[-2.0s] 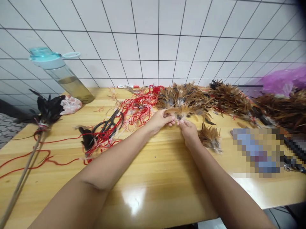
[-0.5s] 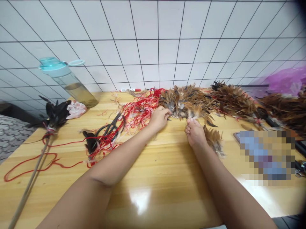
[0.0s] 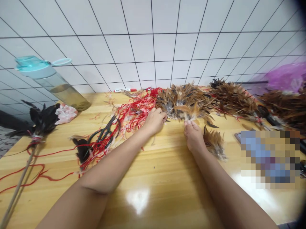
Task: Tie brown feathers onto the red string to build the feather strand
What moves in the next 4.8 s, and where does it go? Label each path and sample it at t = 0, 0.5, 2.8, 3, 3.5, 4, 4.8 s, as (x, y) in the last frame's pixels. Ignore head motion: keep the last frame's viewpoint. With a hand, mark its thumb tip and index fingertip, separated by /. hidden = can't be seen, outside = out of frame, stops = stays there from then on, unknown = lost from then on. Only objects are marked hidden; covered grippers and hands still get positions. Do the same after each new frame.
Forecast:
small bunch of brown feathers: (189, 114) (185, 115) (183, 115) (181, 116) (183, 115) (184, 115) (179, 117)
left hand: (163, 119)/(165, 121) (174, 124)/(175, 127) (172, 123)/(173, 125) (172, 124)/(172, 125) (169, 118)/(171, 117) (168, 123)/(168, 124) (174, 126)/(173, 125)

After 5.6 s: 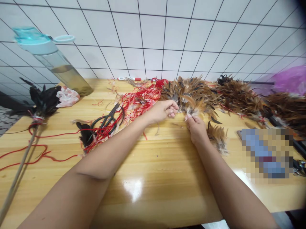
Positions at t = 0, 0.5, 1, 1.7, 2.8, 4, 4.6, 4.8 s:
small bunch of brown feathers: (186, 108) (187, 108) (185, 110) (186, 109) (180, 108) (194, 107) (188, 108) (186, 108)
left hand: (173, 112)/(177, 110) (175, 115)/(175, 117) (178, 119)/(177, 118) (181, 116)/(183, 118) (181, 115)/(178, 119) (180, 125)/(180, 126) (180, 116)/(181, 119) (180, 117)/(180, 120)

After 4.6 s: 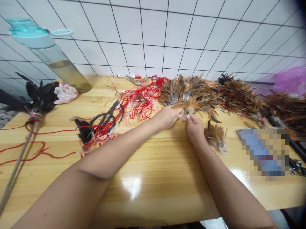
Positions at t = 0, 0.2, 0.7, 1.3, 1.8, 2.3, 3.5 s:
small bunch of brown feathers: (188, 107) (186, 107) (185, 108) (186, 108) (184, 111) (182, 110) (196, 104)
left hand: (180, 115)/(180, 118) (180, 116)/(180, 118) (182, 117)/(181, 119) (187, 116)/(183, 119) (186, 120)/(181, 121) (185, 117)/(179, 120) (169, 109)/(172, 106)
right hand: (187, 116)/(184, 121) (184, 117)/(181, 122) (181, 118)/(180, 122) (182, 116)/(184, 122) (179, 118)/(180, 124) (179, 119)/(178, 123) (189, 112)/(187, 117)

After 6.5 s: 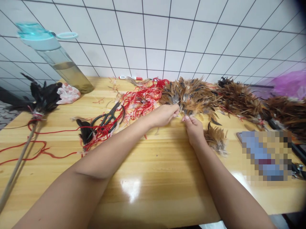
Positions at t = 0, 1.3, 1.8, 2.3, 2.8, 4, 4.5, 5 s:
small bunch of brown feathers: (190, 107) (198, 105) (201, 106) (199, 106) (197, 107) (190, 110) (202, 105) hidden
left hand: (174, 115)/(176, 116) (172, 105)/(175, 103) (175, 109)/(176, 110) (177, 101)/(176, 102) (181, 112)/(181, 114) (184, 114)/(182, 116) (181, 99)/(182, 99) (185, 110)/(183, 108)
right hand: (184, 115)/(183, 121) (191, 112)/(191, 117) (194, 110)/(192, 117) unknown

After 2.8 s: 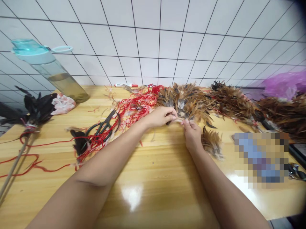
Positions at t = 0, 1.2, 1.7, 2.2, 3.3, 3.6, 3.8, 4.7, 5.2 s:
small bunch of brown feathers: (191, 112) (184, 115) (196, 110) hidden (186, 116) (186, 116) (186, 115) (179, 109) (182, 113)
left hand: (175, 118)/(176, 119) (178, 119)/(177, 121) (175, 105)/(176, 105) (180, 116)/(177, 113) (184, 126)/(180, 125) (182, 123)/(178, 125) (183, 123)/(180, 124) (181, 117)/(178, 117) (186, 123)/(179, 125)
right hand: (185, 120)/(181, 124) (177, 125)/(179, 130) (184, 119)/(187, 123) unknown

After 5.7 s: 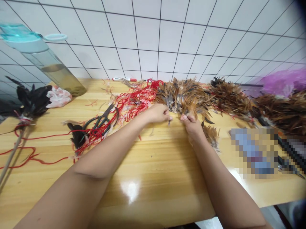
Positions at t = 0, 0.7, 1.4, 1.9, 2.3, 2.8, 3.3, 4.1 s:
small bunch of brown feathers: (189, 108) (190, 106) (188, 107) (190, 109) (184, 109) (181, 108) stops
left hand: (173, 119)/(168, 119) (174, 110)/(175, 109) (180, 113)/(179, 111) (185, 116)/(180, 113) (184, 118)/(179, 119) (181, 115)/(176, 115) (174, 117)/(171, 118) (182, 118)/(174, 117)
right hand: (182, 115)/(182, 119) (183, 114)/(183, 118) (179, 115)/(179, 119) (181, 115)/(182, 120) (178, 118)/(179, 124) (176, 119)/(176, 121) (177, 118)/(179, 120) (174, 120)/(175, 120)

